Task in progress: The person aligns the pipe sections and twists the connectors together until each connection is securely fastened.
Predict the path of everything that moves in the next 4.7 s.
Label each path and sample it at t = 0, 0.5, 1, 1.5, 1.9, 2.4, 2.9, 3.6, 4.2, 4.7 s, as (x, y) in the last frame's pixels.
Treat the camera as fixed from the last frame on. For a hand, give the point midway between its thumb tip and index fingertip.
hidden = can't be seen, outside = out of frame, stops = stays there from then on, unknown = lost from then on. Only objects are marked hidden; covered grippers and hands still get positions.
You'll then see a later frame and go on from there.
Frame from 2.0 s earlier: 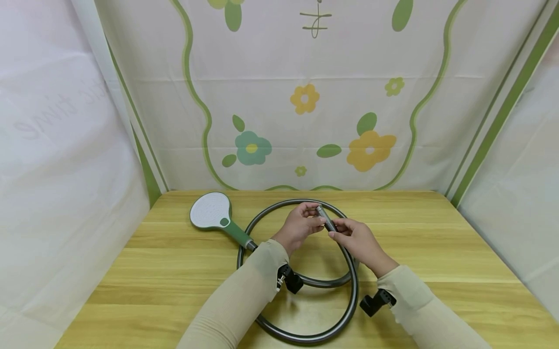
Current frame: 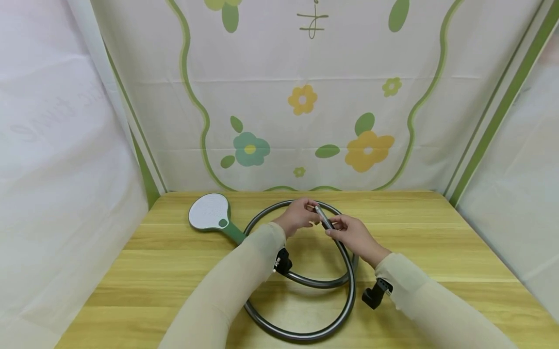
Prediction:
small metal pipe connector: (317, 209) (316, 208) (315, 207) (315, 208) (313, 211) (310, 214) (308, 218) stops
left hand: (323, 214) (322, 209) (321, 208) (318, 210) (316, 211) (313, 215) (311, 219) (311, 223) stops

